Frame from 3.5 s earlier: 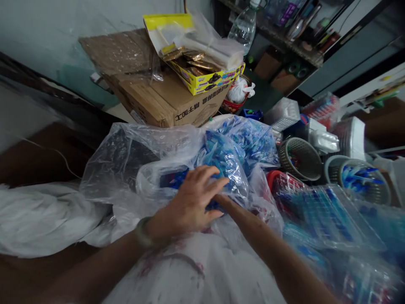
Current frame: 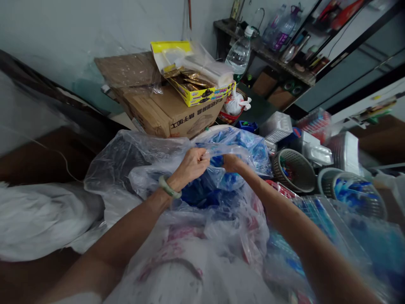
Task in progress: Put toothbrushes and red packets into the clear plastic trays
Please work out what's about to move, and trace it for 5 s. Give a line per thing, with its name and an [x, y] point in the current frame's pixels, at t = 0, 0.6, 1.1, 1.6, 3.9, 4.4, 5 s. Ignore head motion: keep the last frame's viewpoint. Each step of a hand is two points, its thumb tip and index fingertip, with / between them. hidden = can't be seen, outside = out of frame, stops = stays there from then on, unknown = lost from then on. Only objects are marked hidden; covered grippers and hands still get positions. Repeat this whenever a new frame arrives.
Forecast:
small clear plastic bag of blue toothbrush cases: [227, 165] [229, 140] [222, 151] [220, 152] [222, 152] [221, 128] [221, 141]
left hand: [206, 161]/[202, 165] [204, 135]/[203, 137] [201, 151]/[199, 154] [200, 154]/[197, 157] [199, 146]/[201, 146] [198, 126]/[196, 128] [203, 138]/[197, 144]

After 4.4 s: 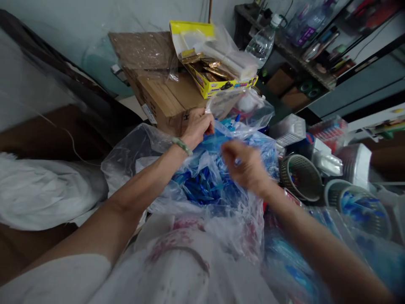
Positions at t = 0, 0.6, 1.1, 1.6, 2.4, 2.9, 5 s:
small clear plastic bag of blue toothbrush cases: [237, 125] [235, 139] [237, 138] [237, 139] [237, 140] [234, 138] [233, 146]
bunch of blue toothbrush cases: hidden hidden hidden [199, 182] [205, 182] [273, 163] hidden
left hand: [214, 120]/[212, 121] [219, 134]/[212, 139] [220, 135]/[214, 138] [219, 135]/[215, 140] [220, 134]/[213, 138] [218, 133]/[213, 136] [213, 142]/[210, 146]
right hand: [225, 151]/[219, 150] [194, 180]/[211, 168] [185, 199]/[189, 180] [193, 196]/[192, 177] [205, 193]/[206, 183] [254, 170]/[259, 163] [200, 195]/[204, 176]

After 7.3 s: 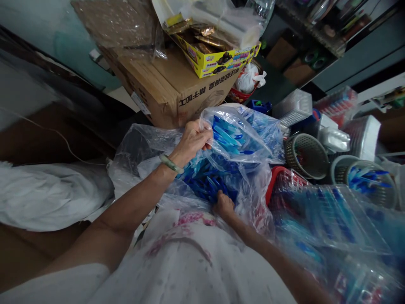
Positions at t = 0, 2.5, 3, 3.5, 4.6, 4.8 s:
small clear plastic bag of blue toothbrush cases: [234, 137] [242, 120] [237, 131] [236, 129] [237, 134] [235, 129]
bunch of blue toothbrush cases: [220, 192] [220, 110] hidden hidden hidden hidden
bunch of blue toothbrush cases: hidden hidden hidden hidden [230, 167] [229, 144]
left hand: [213, 134]/[213, 133] [202, 91]/[205, 94] [204, 109]/[206, 108] [202, 110]/[205, 106] [206, 112]/[208, 111] [206, 113]/[210, 112]
right hand: [217, 202]/[218, 196] [219, 116]/[220, 100] [210, 171]/[202, 169] unknown

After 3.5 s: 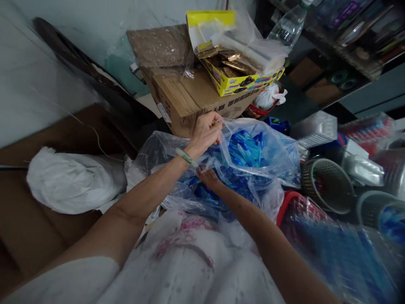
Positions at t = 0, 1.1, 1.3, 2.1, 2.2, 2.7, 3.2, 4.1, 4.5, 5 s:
small clear plastic bag of blue toothbrush cases: [251, 149] [251, 153] [250, 149] [250, 149] [252, 151] [254, 154] [251, 155] [249, 161] stops
large clear plastic bag of blue toothbrush cases: [210, 184] [210, 184] [210, 184] [210, 184] [210, 184] [210, 184] [210, 184] [215, 197] [216, 191] [214, 189]
bunch of blue toothbrush cases: hidden [240, 185] [242, 162] [240, 143] hidden hidden hidden hidden hidden hidden
left hand: [219, 126]/[223, 123] [223, 129]/[225, 128] [224, 130]/[227, 129] [227, 132]/[232, 127] [230, 132]/[233, 128] [229, 134]/[232, 130] [229, 135]/[232, 132] [231, 143]/[233, 140] stops

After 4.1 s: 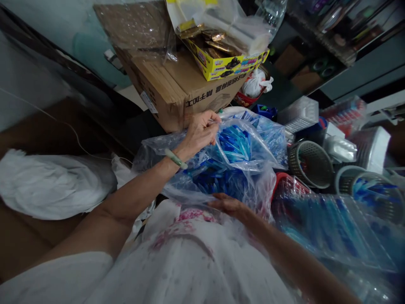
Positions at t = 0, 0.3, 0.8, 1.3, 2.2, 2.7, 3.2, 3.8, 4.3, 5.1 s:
bunch of blue toothbrush cases: hidden hidden hidden hidden hidden hidden [217, 173] [234, 172] [231, 142] hidden
left hand: [220, 127]/[222, 124] [221, 128]/[224, 124] [219, 128]/[224, 125] [219, 130]/[224, 127] [219, 130]/[224, 126] [223, 129]/[227, 126] [220, 123]/[222, 121] [221, 113]/[220, 111] [219, 124]/[225, 121] [218, 115]/[219, 113]
right hand: [211, 197]/[206, 198] [221, 185]/[222, 185] [218, 189]/[219, 182] [213, 201]/[211, 196] [213, 185]/[214, 175] [210, 178]/[207, 165] [211, 181]/[208, 172] [225, 179]/[231, 174] [230, 138]/[226, 134] [214, 192]/[217, 171]

